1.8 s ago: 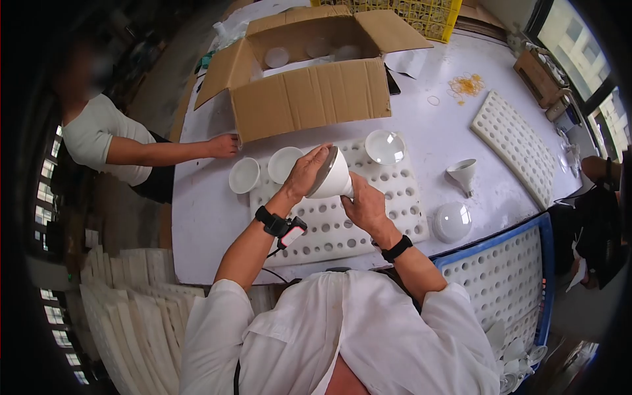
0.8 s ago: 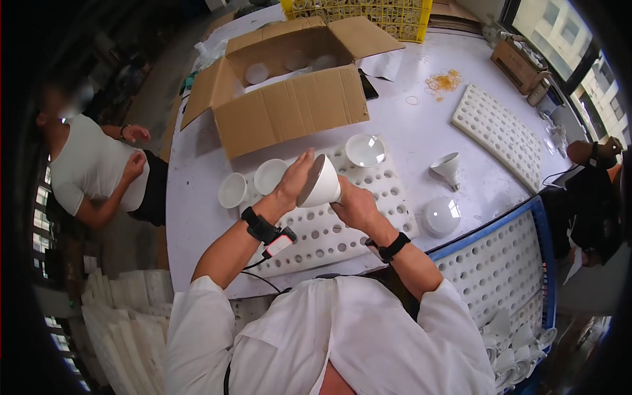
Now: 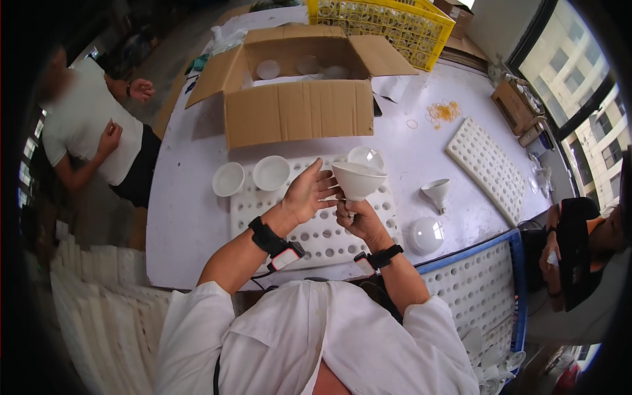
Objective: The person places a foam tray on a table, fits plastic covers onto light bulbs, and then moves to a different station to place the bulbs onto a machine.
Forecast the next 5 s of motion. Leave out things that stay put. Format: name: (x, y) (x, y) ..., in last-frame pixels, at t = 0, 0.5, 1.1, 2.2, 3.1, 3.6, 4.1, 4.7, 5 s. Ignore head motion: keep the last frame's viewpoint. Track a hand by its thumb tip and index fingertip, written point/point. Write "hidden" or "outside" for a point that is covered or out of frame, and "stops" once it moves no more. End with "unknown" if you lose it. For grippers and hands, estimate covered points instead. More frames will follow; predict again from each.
white light bulb with clear cover: (357, 182) (354, 215) (320, 174) (319, 168) stops
white cone-shaped light bulb: (436, 194) (436, 194) (436, 194) (445, 176) (288, 245) (298, 251) (335, 249) (325, 247) (321, 233)
clear plastic bulb cover: (426, 234) (426, 234) (426, 234) (426, 234) (426, 234) (426, 230) (354, 247) (333, 245) (329, 229)
left hand: (319, 159)/(337, 173) (350, 224)/(342, 191) (319, 175)/(310, 167) (314, 233)/(309, 237) (300, 263)/(297, 247) (311, 267)/(304, 250) (330, 257)/(327, 244) (318, 259)/(313, 247) (321, 253)/(315, 239)
right hand: (346, 205)/(340, 198) (335, 216)/(336, 192) (414, 230)/(421, 215) (432, 189)/(435, 193) (419, 247)/(435, 219) (426, 240)/(442, 208) (356, 277)/(350, 224) (335, 284)/(324, 223) (332, 273)/(328, 215)

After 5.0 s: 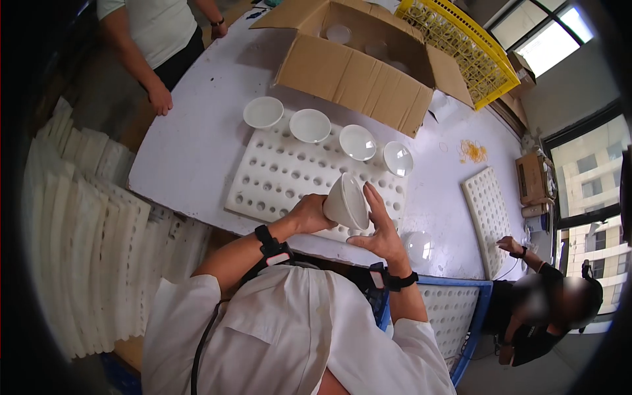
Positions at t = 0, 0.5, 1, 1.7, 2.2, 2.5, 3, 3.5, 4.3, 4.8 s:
white cone-shaped light bulb: (344, 202) (344, 198) (351, 192) (346, 184) (341, 185) (339, 187) (345, 195) (344, 194) (333, 208) (330, 197)
clear plastic bulb cover: (355, 201) (355, 194) (363, 189) (353, 183) (348, 183) (345, 186) (348, 183) (341, 186) (330, 199) (326, 195)
left hand: (335, 222)/(333, 206) (339, 226)/(338, 218) (345, 224)/(347, 196) (357, 203)/(340, 165) (351, 202)/(334, 168) (343, 194)/(336, 167) (320, 171)/(346, 181) (330, 181)/(341, 183) (338, 188)/(347, 171) (318, 191)/(335, 189)
right hand: (346, 245)/(365, 187) (347, 224)/(360, 188) (350, 217)/(369, 184) (345, 212)/(360, 181) (338, 214)/(354, 185) (335, 213)/(353, 181) (342, 211)/(373, 168) (332, 219)/(364, 174) (320, 231)/(351, 184) (334, 216)/(358, 178)

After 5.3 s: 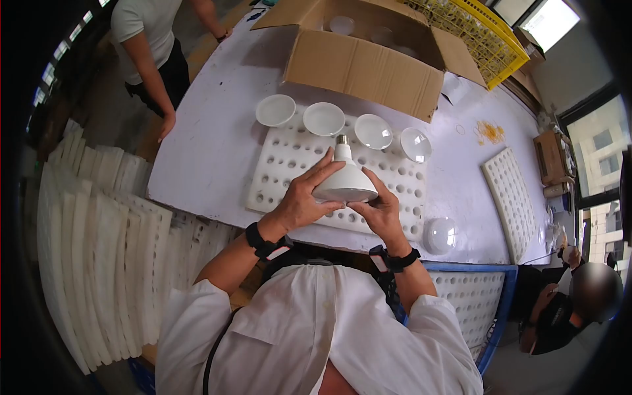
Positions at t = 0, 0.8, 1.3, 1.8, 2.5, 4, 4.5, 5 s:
white cone-shaped light bulb: (345, 179) (257, 153) (261, 143) (250, 144) stops
clear plastic bulb cover: (345, 195) (257, 152) (261, 143) (250, 143) stops
left hand: (338, 203)/(342, 160) (254, 151)/(256, 147) (261, 141)/(261, 141) (249, 150)/(250, 155) (308, 219)/(303, 189) (313, 228)/(312, 219) (302, 224)/(300, 218) (310, 218)/(308, 215)
right hand: (349, 206)/(361, 170) (345, 232)/(346, 203) (342, 226)/(337, 200) (426, 229)/(444, 212) (447, 228)/(464, 218) (427, 214)/(438, 198) (395, 175)/(394, 155) (367, 226)/(365, 220)

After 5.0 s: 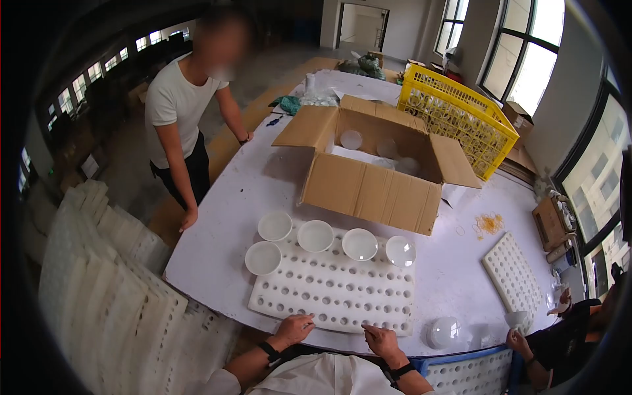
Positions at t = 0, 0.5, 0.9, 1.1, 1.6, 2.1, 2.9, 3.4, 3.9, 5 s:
white cone-shaped light bulb: hidden (478, 308) (478, 308) (478, 308) (468, 323) (492, 305) (347, 309) (331, 305) (360, 313) (361, 312)
clear plastic bulb cover: (443, 332) (443, 332) (443, 332) (443, 332) (443, 332) (443, 332) (443, 332) (443, 327) (374, 317) (371, 312)
left hand: (313, 325)/(312, 322) (309, 325)/(310, 320) (299, 326)/(300, 321) (308, 329)/(310, 326) (317, 336)/(317, 333) (324, 332)/(323, 324) (340, 323)/(341, 311) (327, 317)/(327, 305) (351, 323)/(354, 308) (352, 320)/(355, 301)
right hand: (365, 333)/(363, 327) (363, 290)/(370, 276) (352, 321)/(356, 311) (397, 320)/(402, 309) (470, 330)/(472, 322) (486, 316)/(488, 312) (431, 334)/(452, 314) (435, 338)/(457, 312) (366, 342)/(379, 296) (376, 314)/(372, 301)

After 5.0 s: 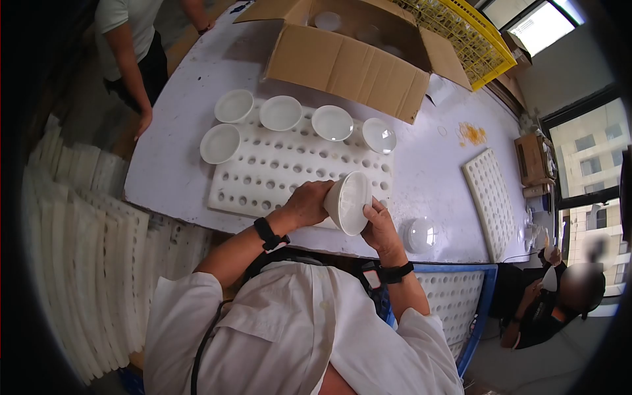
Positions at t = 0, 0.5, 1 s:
clear plastic bulb cover: (355, 203) (344, 207) (339, 205)
left hand: (334, 213)/(336, 190) (340, 206)/(341, 173) (331, 195)/(339, 172)
right hand: (363, 206)/(356, 191) (351, 218)/(366, 185) (349, 221)/(365, 185)

